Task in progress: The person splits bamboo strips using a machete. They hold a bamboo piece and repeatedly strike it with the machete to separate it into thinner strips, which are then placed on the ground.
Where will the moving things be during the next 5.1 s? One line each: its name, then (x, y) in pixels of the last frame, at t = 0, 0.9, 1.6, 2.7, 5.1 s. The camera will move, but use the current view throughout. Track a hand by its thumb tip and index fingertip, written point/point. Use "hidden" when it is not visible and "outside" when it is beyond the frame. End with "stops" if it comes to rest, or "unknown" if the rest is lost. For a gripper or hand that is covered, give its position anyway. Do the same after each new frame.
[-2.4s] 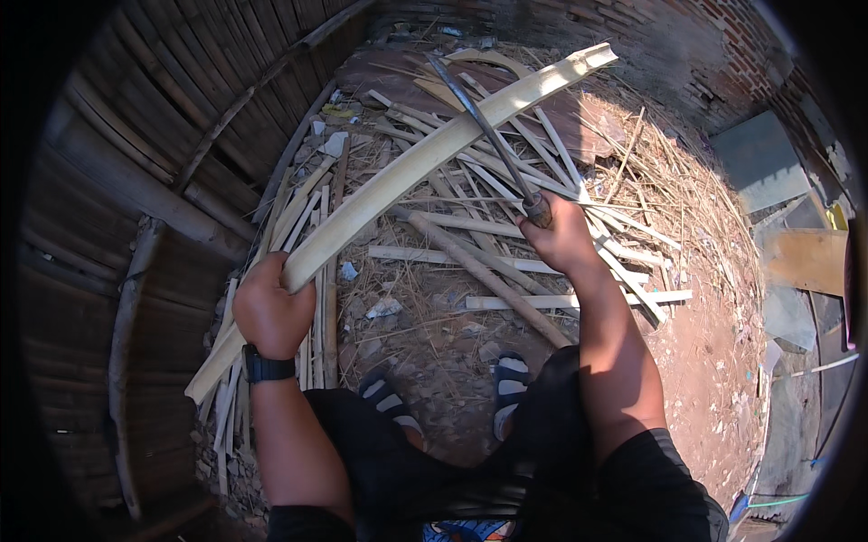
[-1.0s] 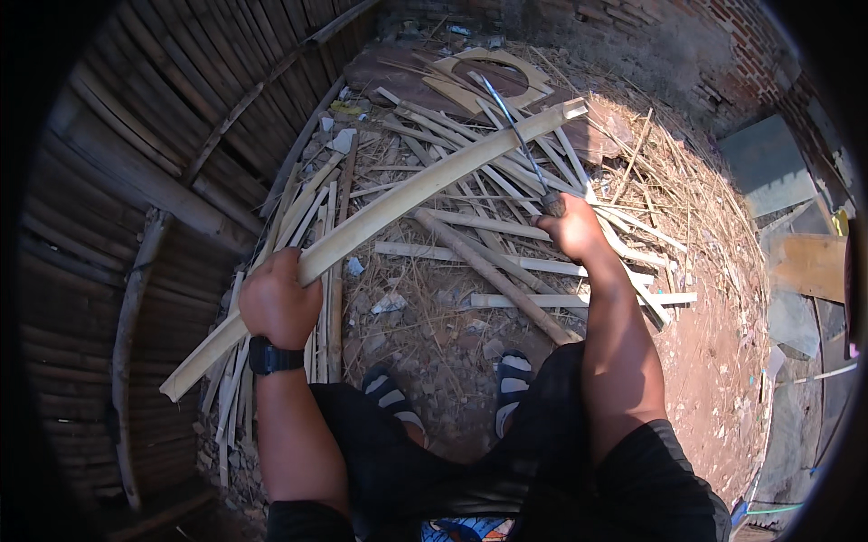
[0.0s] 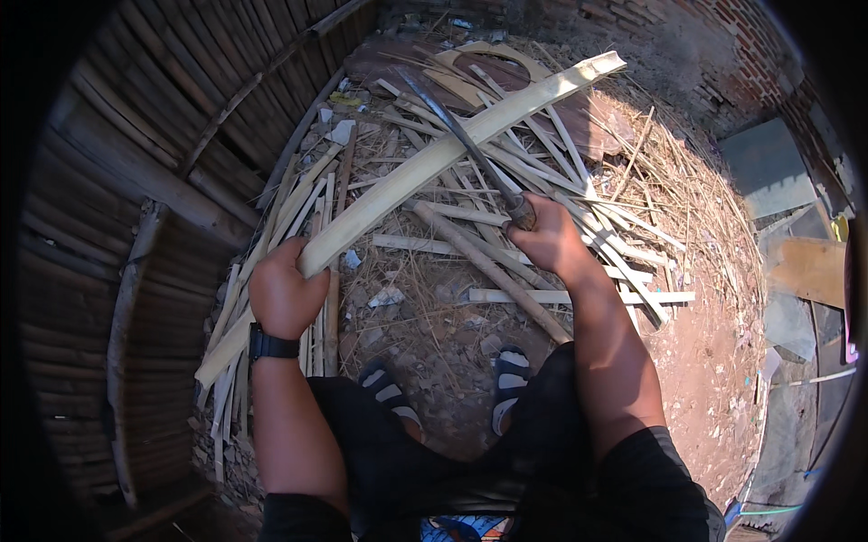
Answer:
wide split bamboo slat: (404, 180) (404, 201) (372, 203) (342, 244) hidden
machete with wooden handle: (472, 149) (515, 131) (442, 189) (483, 178) (241, 310)
left hand: (320, 269)/(309, 245) (307, 277)/(298, 253) (200, 356)/(187, 347) (324, 265)/(318, 251) unknown
right hand: (510, 231)/(512, 214) (519, 212)/(525, 200) (518, 235)/(524, 223) (475, 240)/(465, 234) (318, 370)/(316, 330)

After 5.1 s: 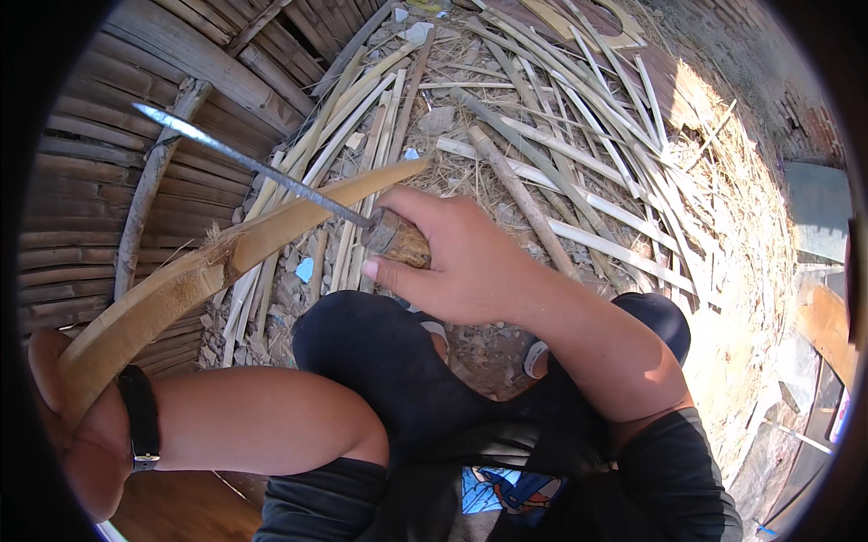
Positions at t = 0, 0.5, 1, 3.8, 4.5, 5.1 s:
wide split bamboo slat: hidden hidden hidden (257, 207) outside outside
machete with wooden handle: (292, 186) (281, 205) (268, 212) (444, 199) hidden hidden
right hand: (380, 270)/(383, 221) (382, 271)/(379, 237) (369, 281)/(368, 253) (451, 254)/(460, 239) (715, 66)/(689, 33) unknown

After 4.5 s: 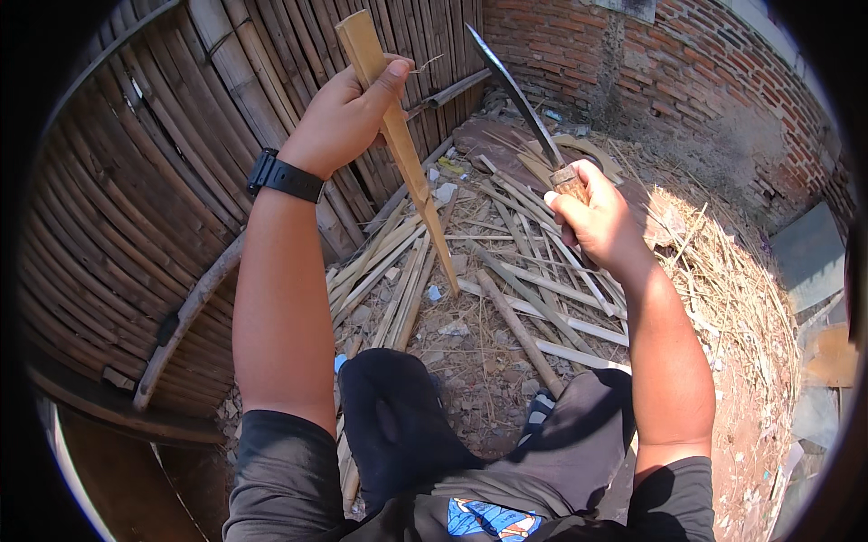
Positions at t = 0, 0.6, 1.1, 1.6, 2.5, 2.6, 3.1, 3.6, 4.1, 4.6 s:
wide split bamboo slat: (408, 163) (481, 176) (472, 176) (467, 193) (422, 162) (419, 156) (402, 151) (394, 149) (395, 192) (387, 182)
machete with wooden handle: (538, 133) (608, 47) (541, 44) (476, 43) (324, 48) (320, 49) (289, 58) (273, 60) (234, 66) (201, 123)
left hand: (406, 63)/(409, 69) (522, 78)/(502, 84) (510, 81)/(492, 89) (417, 68)/(434, 116) (322, 67)/(339, 109) (314, 71)/(332, 112) (280, 81)/(296, 114) (268, 78)/(284, 105) (243, 84)/(249, 101) (208, 80)/(209, 102)
right hand: (551, 199)/(558, 183) (603, 84)/(589, 103) (540, 85)/(528, 104) (459, 93)/(528, 71) (412, 162)/(456, 117) (410, 158)/(443, 122) (394, 161)/(407, 151) (391, 160)/(403, 151) (533, 250)/(542, 238) (576, 420)/(584, 414)

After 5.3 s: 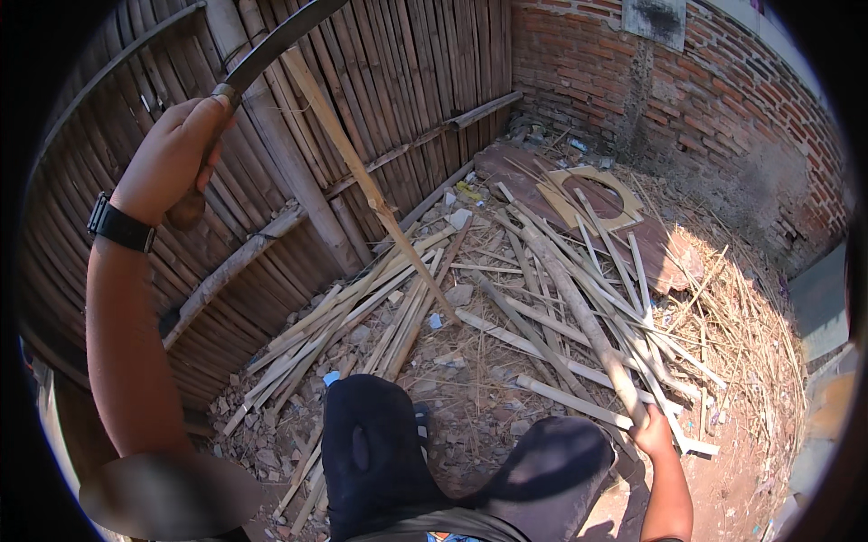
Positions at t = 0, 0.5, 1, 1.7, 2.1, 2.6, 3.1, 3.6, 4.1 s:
wide split bamboo slat: (376, 199) (369, 217) (372, 221) (374, 228) (378, 222) (378, 232) (393, 218) (384, 219) (388, 224)
machete with wooden handle: (244, 76) (242, 80) (249, 71) (255, 75) (264, 66) (267, 76) (284, 68) (294, 60) (216, 193)
thick round bamboo stick: (591, 329) (783, 157) (732, 123) (715, 149) (749, 115) (727, 130) hidden (761, 118) (737, 138)
left hand: (219, 96)/(227, 129) (219, 100)/(226, 136) (229, 90)/(232, 126) (240, 91)/(236, 126) (260, 80)/(253, 131) (256, 82)/(251, 135) (285, 77)/(284, 131) (286, 72)/(283, 131) (290, 63)/(274, 121)
right hand: (631, 429)/(643, 412) (754, 197)/(762, 151) (765, 201)/(739, 141) (741, 234)/(723, 185) (764, 198)/(750, 138) (760, 232)/(728, 152) (788, 158)/(773, 87) (772, 207)/(755, 128) (759, 240)/(735, 157)

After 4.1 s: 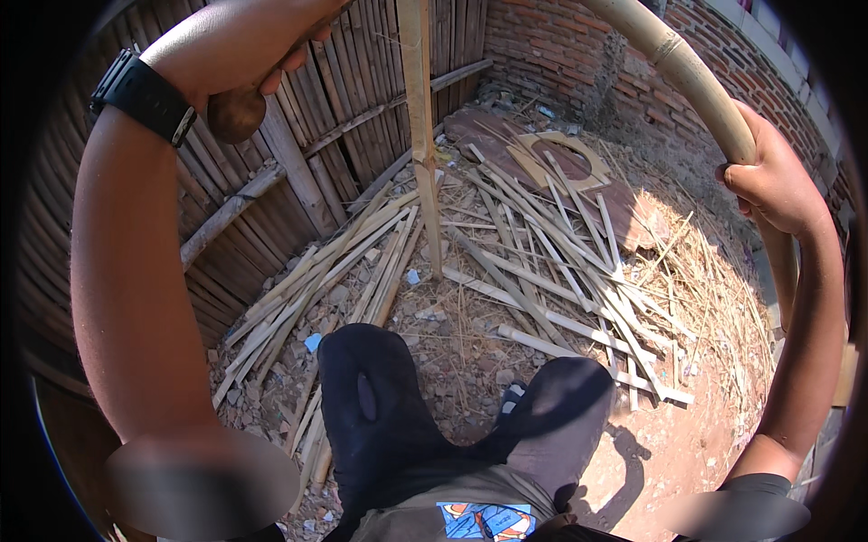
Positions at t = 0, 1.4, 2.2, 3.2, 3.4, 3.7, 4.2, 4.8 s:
wide split bamboo slat: (422, 142) (424, 152) (430, 157) (430, 149) (434, 152) (429, 148) (451, 151) (444, 147)
machete with wooden handle: (241, 108) (369, 29) (393, 70) (398, 101) (404, 125) (404, 130) (433, 121) (425, 125)
thick round bamboo stick: (712, 102) (724, 136) (773, 139) (736, 158) (601, 189) (598, 184) (621, 189) (660, 178)
left hand: outside/(310, 44) (365, 56)/(326, 105) (389, 96)/(355, 136) (390, 120)/(357, 159) (403, 133)/(356, 162) (401, 156)/(363, 181) (435, 150)/(390, 169) (423, 169)/(384, 176)
right hand: (732, 175)/(711, 114) (704, 194)/(697, 140) (730, 158)/(732, 123) (693, 179)/(702, 151) (643, 249)/(639, 203) (627, 262)/(627, 209) (636, 243)/(641, 205) (642, 223)/(649, 192)

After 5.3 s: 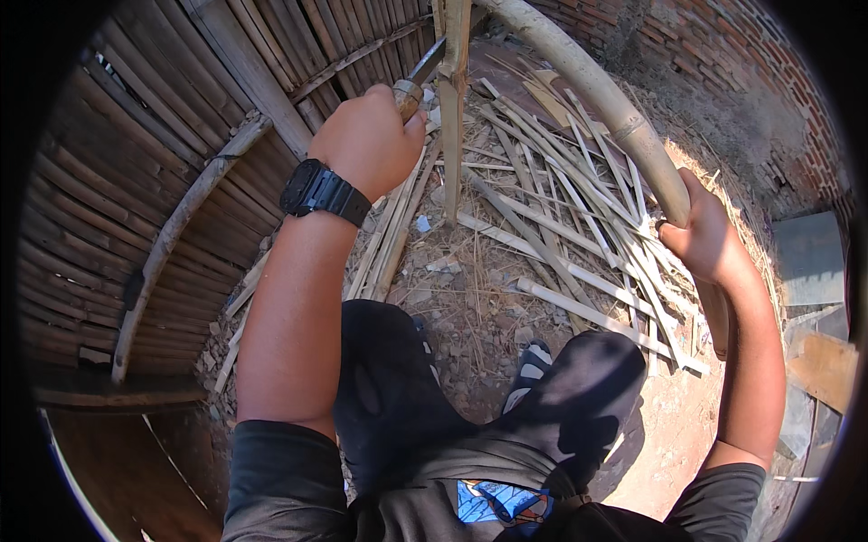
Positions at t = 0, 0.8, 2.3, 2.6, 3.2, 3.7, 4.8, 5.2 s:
wide split bamboo slat: (453, 81) (470, 80) (485, 79) (472, 75) (473, 68) (464, 66) (454, 65) (460, 88)
machete with wooden handle: (427, 64) (447, 68) (458, 92) (446, 109) (449, 97) (442, 110) (437, 129) (442, 127)
thick round bamboo stick: (642, 142) (635, 158) (762, 140) (600, 168) (746, 122) (585, 165) (606, 140) (630, 134)
left hand: (420, 118)/(382, 122) (442, 116)/(404, 119) (448, 140)/(414, 144) (438, 150)/(407, 150) (438, 144)/(409, 142) (434, 147)/(407, 149) (430, 172)/(407, 170) (436, 167)/(413, 168)
right hand: (669, 228)/(667, 175) (658, 230)/(664, 185) (717, 173)/(725, 143) (628, 248)/(627, 211) (705, 138)/(714, 120) (604, 229)/(613, 189) (602, 203)/(607, 176) (619, 188)/(628, 163)

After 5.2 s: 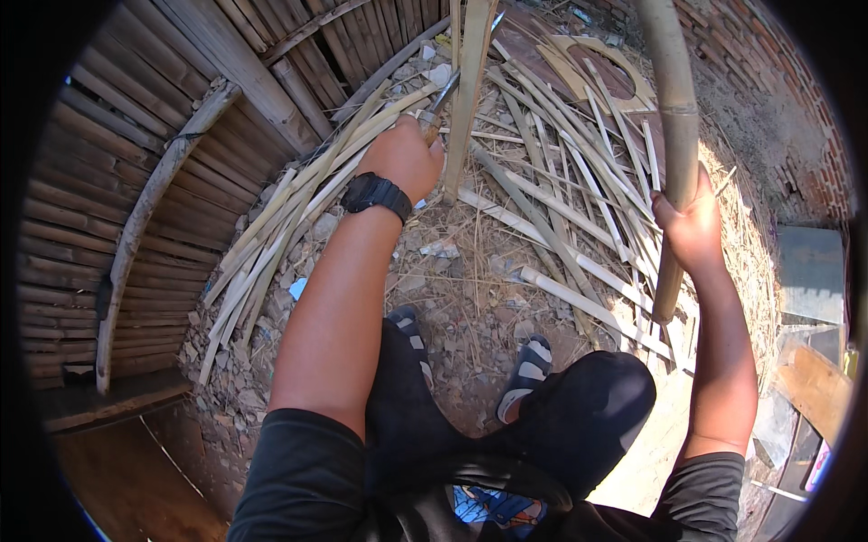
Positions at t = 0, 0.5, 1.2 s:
machete with wooden handle: (446, 93) (450, 108) (438, 121)
thick round bamboo stick: (681, 135) (620, 158) (544, 181)
left hand: (436, 145)/(408, 143) (440, 159)/(414, 155) (434, 167)/(411, 159)
right hand: (661, 197)/(673, 167) (627, 230)/(635, 197) (575, 256)/(579, 227)

